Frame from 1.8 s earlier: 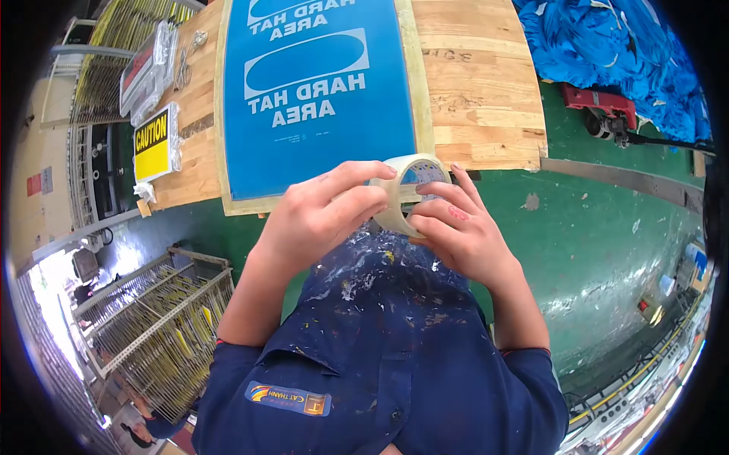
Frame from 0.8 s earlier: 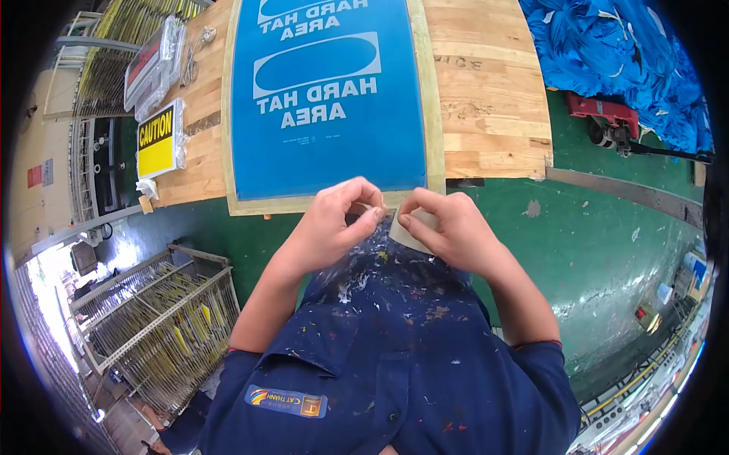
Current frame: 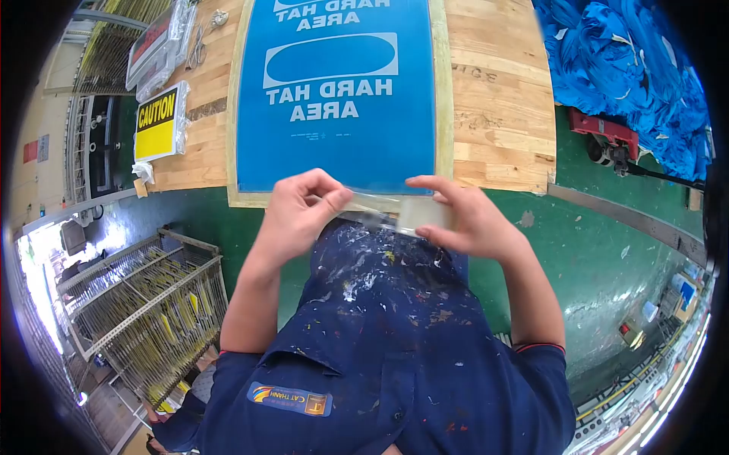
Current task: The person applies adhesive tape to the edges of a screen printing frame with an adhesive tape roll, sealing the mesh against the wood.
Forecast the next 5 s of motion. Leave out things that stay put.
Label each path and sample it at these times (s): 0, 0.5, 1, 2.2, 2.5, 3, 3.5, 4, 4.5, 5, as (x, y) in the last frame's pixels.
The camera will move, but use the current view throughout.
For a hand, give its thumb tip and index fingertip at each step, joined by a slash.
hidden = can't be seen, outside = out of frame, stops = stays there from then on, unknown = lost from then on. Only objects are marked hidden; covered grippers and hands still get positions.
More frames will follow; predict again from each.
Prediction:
roll of clear adhesive tape: (423, 216) (461, 218) (576, 348) (501, 156) stops
strip of clear tape: (370, 209) (335, 199) (209, 413) (144, 336) (151, 281) (315, 139) stops
left hand: (347, 193)/(341, 199) (237, 183)/(235, 194) (127, 391)/(128, 371) (78, 300)/(75, 285) (95, 190)/(103, 190) (269, 135)/(271, 140) (277, 130)/(274, 136) (279, 131)/(275, 138) (281, 136)/(266, 141) (278, 149)/(260, 141)
right hand: (420, 232)/(416, 184) (447, 209)/(452, 195) (502, 434)/outside (172, 392)/(172, 392) (172, 227)/(172, 222) (355, 125)/(362, 135) (359, 129)/(366, 137) (357, 128)/(365, 138) (357, 131)/(369, 143) (353, 140)/(375, 147)

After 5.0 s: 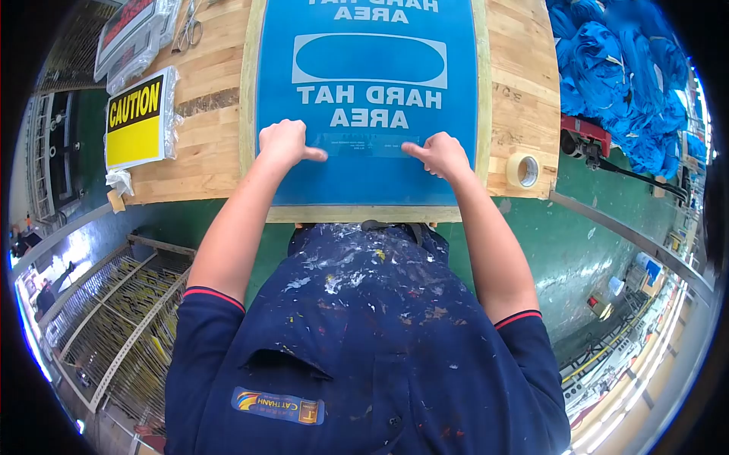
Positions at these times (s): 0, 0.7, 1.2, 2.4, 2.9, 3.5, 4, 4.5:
roll of clear adhesive tape: (523, 171) (522, 169) (393, 144) (337, 146) (475, 156) (406, 148) (390, 145) (398, 144)
left hand: (320, 159)/(295, 148) (312, 147)/(287, 145) (279, 159)/(266, 160) (269, 158)/(263, 162) stops
right hand: (408, 154)/(428, 162) (508, 172)/(518, 168) (374, 161)/(381, 155) (319, 168)/(325, 163) (454, 158)/(465, 156) (386, 158)/(394, 154) (374, 158)/(381, 151) (381, 155)/(388, 149)

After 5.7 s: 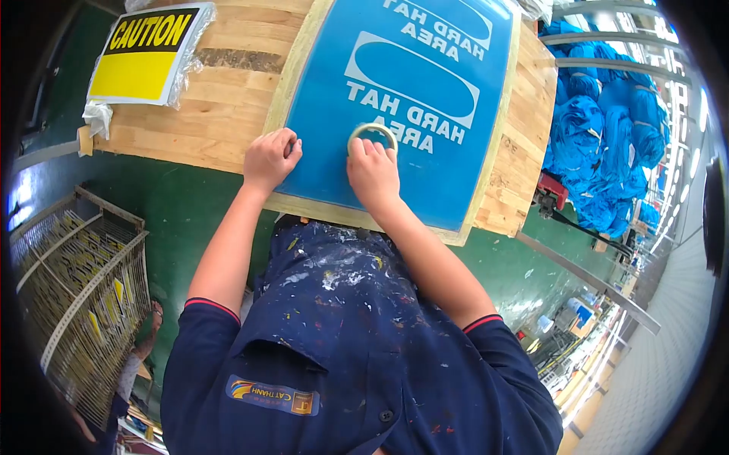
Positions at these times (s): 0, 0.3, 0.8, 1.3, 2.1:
roll of clear adhesive tape: (372, 143) (446, 174) (491, 233) (517, 215) (542, 208)
left hand: (298, 141)/(290, 144) (298, 141)/(291, 145) (307, 136)/(304, 119) (434, 186)/(440, 153) (389, 210)/(381, 207)
right hand: (350, 160)/(357, 153) (426, 179)/(436, 175) (479, 235)/(486, 235) (504, 226)/(511, 220) (485, 176)/(503, 159)

